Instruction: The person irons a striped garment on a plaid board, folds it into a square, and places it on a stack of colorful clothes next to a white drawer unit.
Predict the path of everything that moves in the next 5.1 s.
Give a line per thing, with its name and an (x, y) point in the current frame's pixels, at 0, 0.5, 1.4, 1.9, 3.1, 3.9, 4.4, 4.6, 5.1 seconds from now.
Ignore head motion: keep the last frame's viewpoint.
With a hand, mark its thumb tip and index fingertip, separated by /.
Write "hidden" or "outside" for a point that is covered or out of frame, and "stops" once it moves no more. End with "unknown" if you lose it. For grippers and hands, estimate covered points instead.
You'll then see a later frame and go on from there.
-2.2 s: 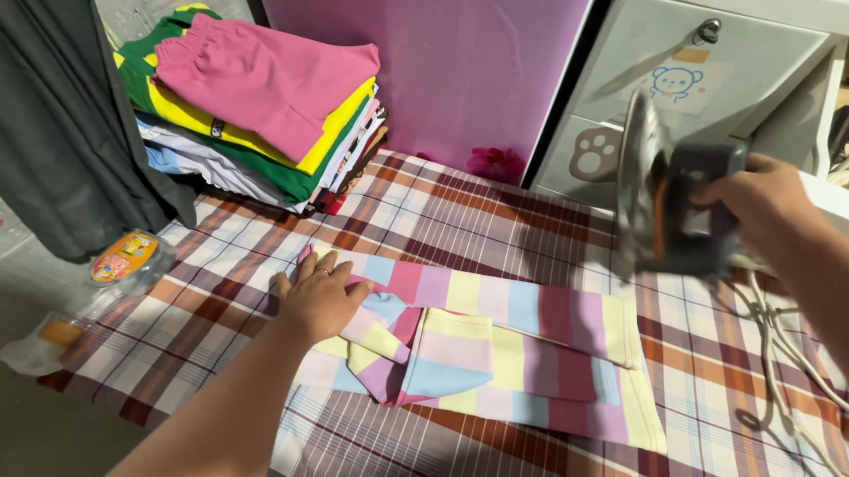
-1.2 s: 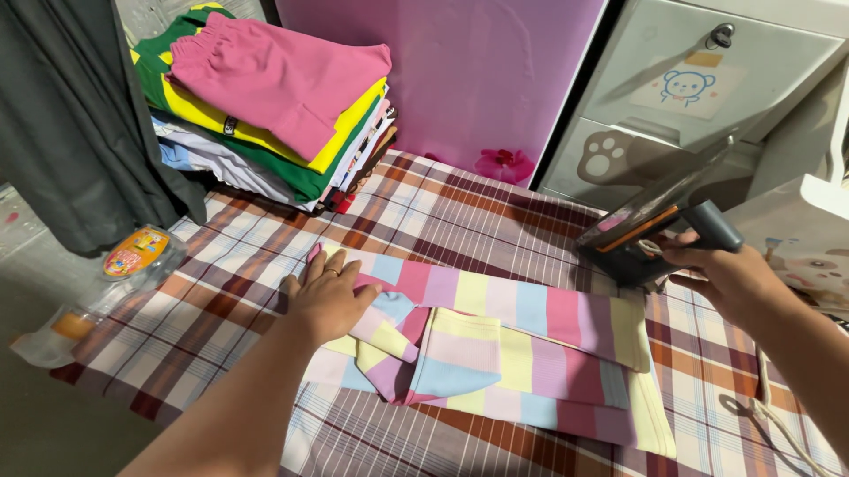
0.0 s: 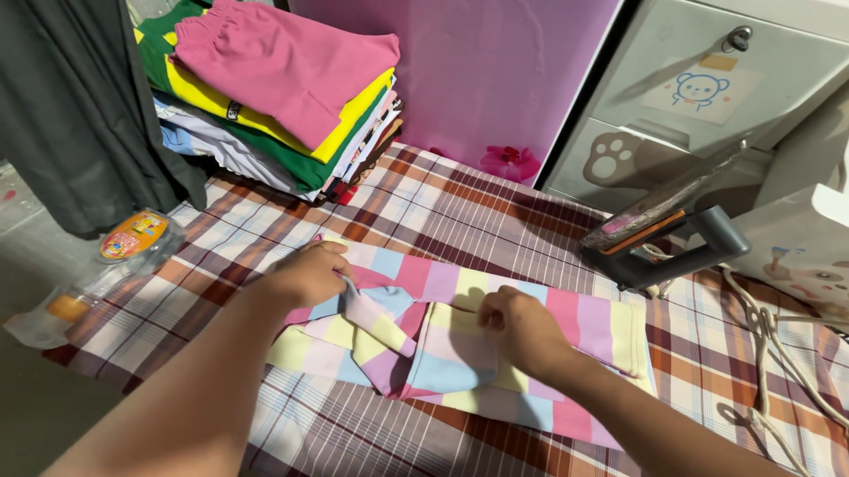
pastel striped child's shirt: (458, 344) (465, 339) (482, 345) (467, 340) (480, 326) (464, 339) (460, 334) (469, 337) (470, 341)
left hand: (339, 287)/(351, 283) (342, 247)/(349, 253) (349, 258)/(349, 255) (363, 258)/(355, 250) (353, 265)/(353, 256) (430, 305)/(406, 262) (413, 290)/(381, 249) (397, 292)/(364, 248) (421, 296)/(397, 243)
right hand: (491, 331)/(483, 319) (480, 346)/(476, 326) (581, 328)/(592, 303) (546, 318)/(535, 295) (418, 355)/(403, 316) (592, 314)/(602, 279) (496, 329)/(515, 279) (529, 335)/(556, 286) (674, 276)/(711, 269)

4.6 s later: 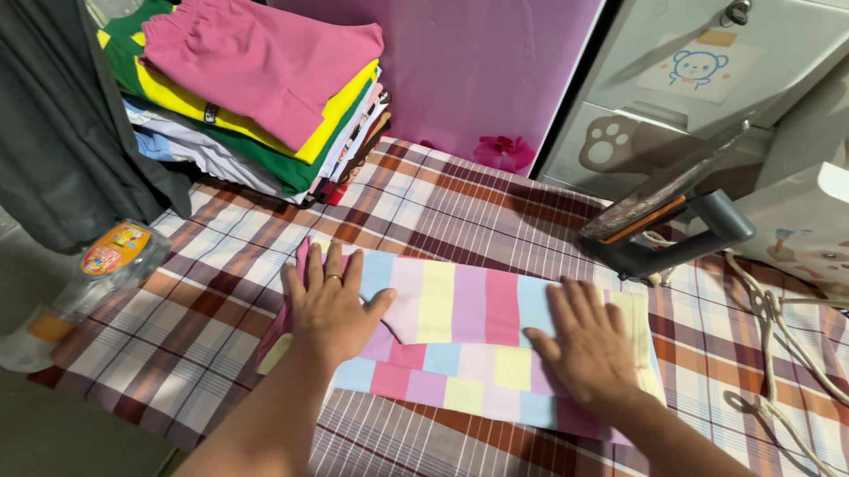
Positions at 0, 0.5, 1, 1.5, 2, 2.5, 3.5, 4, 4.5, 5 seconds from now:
dark gray and orange clothes iron: (662, 216) (662, 216) (626, 193) (662, 228) (556, 239) (480, 304) (578, 325) (629, 318) (664, 273) (645, 208)
left hand: (389, 294)/(354, 249) (414, 296)/(387, 243) (471, 345)/(465, 304) (532, 338)/(530, 338) (430, 327)/(433, 308) (383, 312)/(355, 266) stops
right hand: (527, 332)/(553, 280) (674, 266)/(712, 257) (643, 182)/(652, 171) (661, 189)/(687, 188) (536, 206)/(559, 183) (458, 277)/(491, 253) (558, 289)/(601, 275) (615, 272)/(647, 255) (657, 233)/(683, 228) (649, 257)/(655, 233)

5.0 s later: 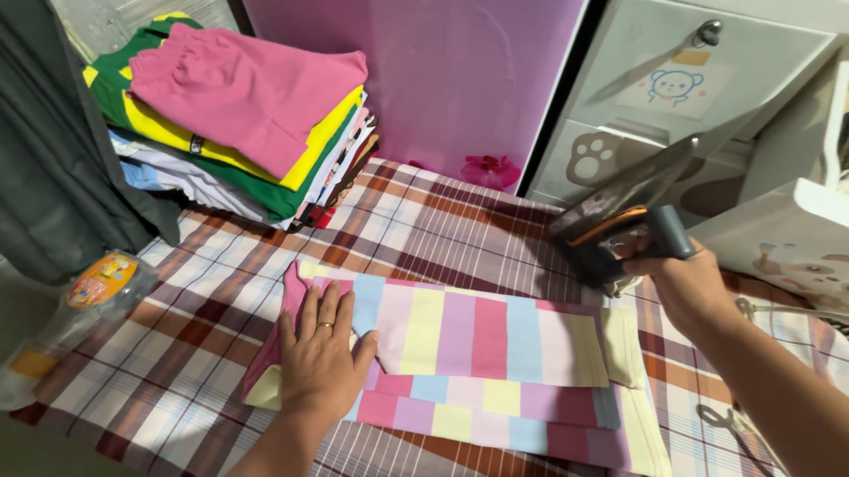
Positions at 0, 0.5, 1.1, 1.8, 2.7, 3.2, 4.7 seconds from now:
pastel striped child's shirt: (458, 364) (458, 364) (458, 364) (457, 365) (470, 353) (439, 369) (417, 327)
right hand: (631, 270)/(634, 245) (634, 270)/(639, 251) (626, 248)/(634, 236) (615, 328)/(640, 327) (628, 329)/(615, 308) (511, 301)/(520, 263) (498, 309)/(516, 279)

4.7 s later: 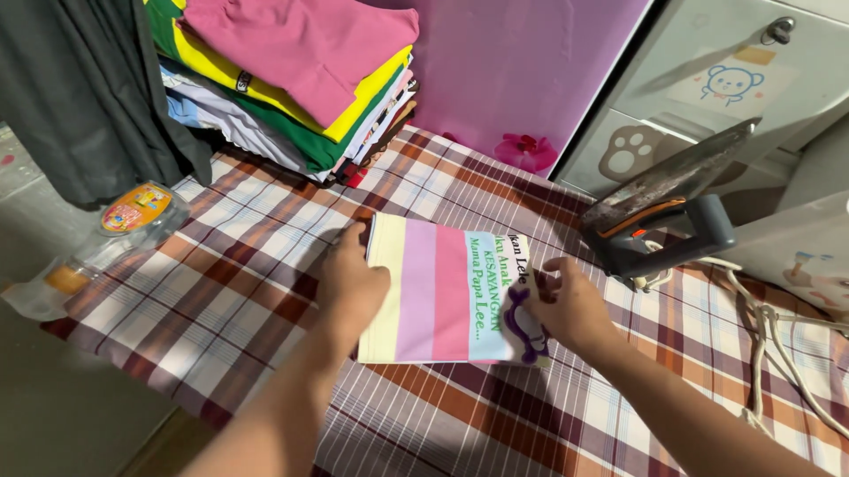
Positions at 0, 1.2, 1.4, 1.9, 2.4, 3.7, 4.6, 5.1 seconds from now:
dark gray and orange clothes iron: (659, 209) (659, 209) (659, 209) (658, 205) (516, 332) (429, 335) (439, 285) (425, 255)
left hand: (380, 269)/(360, 224) (436, 308)/(416, 255) (407, 299)/(384, 250) (334, 306)/(302, 266) (278, 328)/(250, 291) (275, 325)/(247, 287) (326, 269)/(308, 230) (325, 268)/(307, 232)
right hand: (527, 291)/(547, 264) (487, 322)/(513, 261) (544, 323)/(576, 284) (657, 237)/(668, 231) (500, 324)/(524, 292) (418, 341)/(449, 312) (426, 275)/(464, 255) (404, 237)/(438, 225)

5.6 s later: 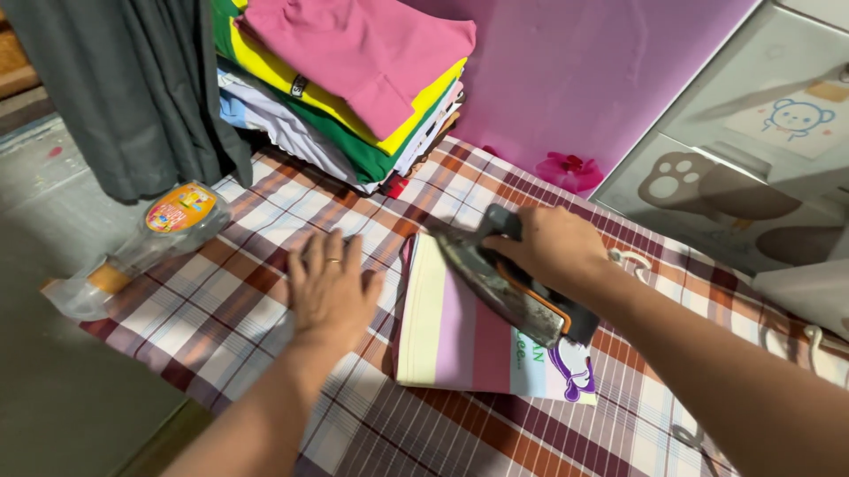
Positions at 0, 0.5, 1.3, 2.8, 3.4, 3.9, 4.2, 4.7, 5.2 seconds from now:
dark gray and orange clothes iron: (515, 278) (599, 298) (714, 330) (714, 330) (714, 330) (714, 330) (685, 328) (677, 311) (519, 341)
pastel striped child's shirt: (484, 325) (484, 325) (508, 327) (524, 278) (510, 278) (525, 286) (513, 277) stops
left hand: (384, 273)/(358, 233) (441, 298)/(427, 252) (466, 278)/(453, 254) (474, 319)/(449, 276) (443, 248)/(438, 213) (443, 247)/(434, 215) (388, 287)/(368, 255) (380, 302)/(346, 266) (373, 305)/(352, 265)
right hand: (488, 246)/(522, 251) (582, 250)/(617, 269) (545, 314)/(572, 286) (547, 369)/(517, 326) (565, 324)/(570, 302) (622, 276)/(625, 259) (666, 263)/(700, 241) (650, 267)/(677, 259) (496, 326)/(530, 301)

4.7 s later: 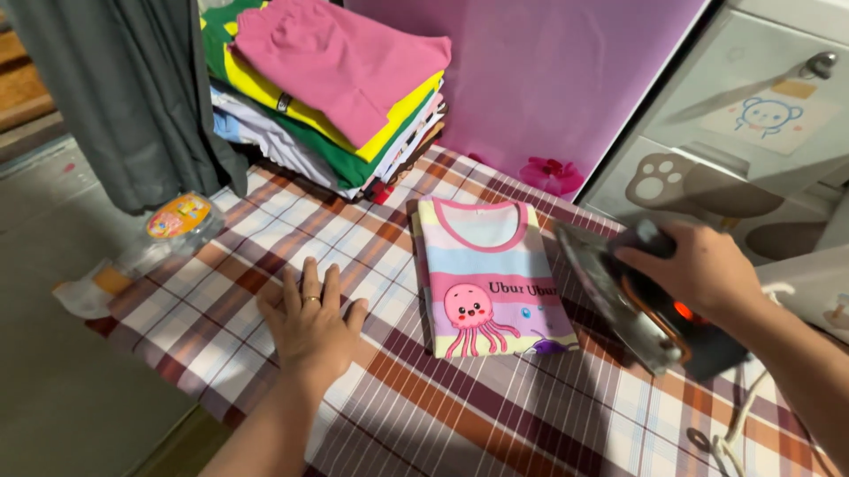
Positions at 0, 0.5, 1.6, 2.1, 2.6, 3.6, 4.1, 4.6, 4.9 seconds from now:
dark gray and orange clothes iron: (646, 301) (484, 331) (483, 340) (476, 304) (476, 237) (550, 314) (558, 261) (576, 272) (578, 262)
left hand: (363, 301)/(332, 268) (357, 304)/(338, 268) (354, 304)/(335, 270) (360, 293)/(337, 256) (365, 288)/(338, 252) (375, 286)/(343, 253) (462, 291)/(441, 251) stops
right hand: (619, 259)/(649, 251) (465, 319)/(500, 295) (478, 336)/(507, 304) (465, 285)/(491, 259) (452, 211)/(482, 197) (530, 281)/(568, 273) (536, 224)/(571, 219) (550, 234)/(584, 232) (553, 220)/(590, 221)

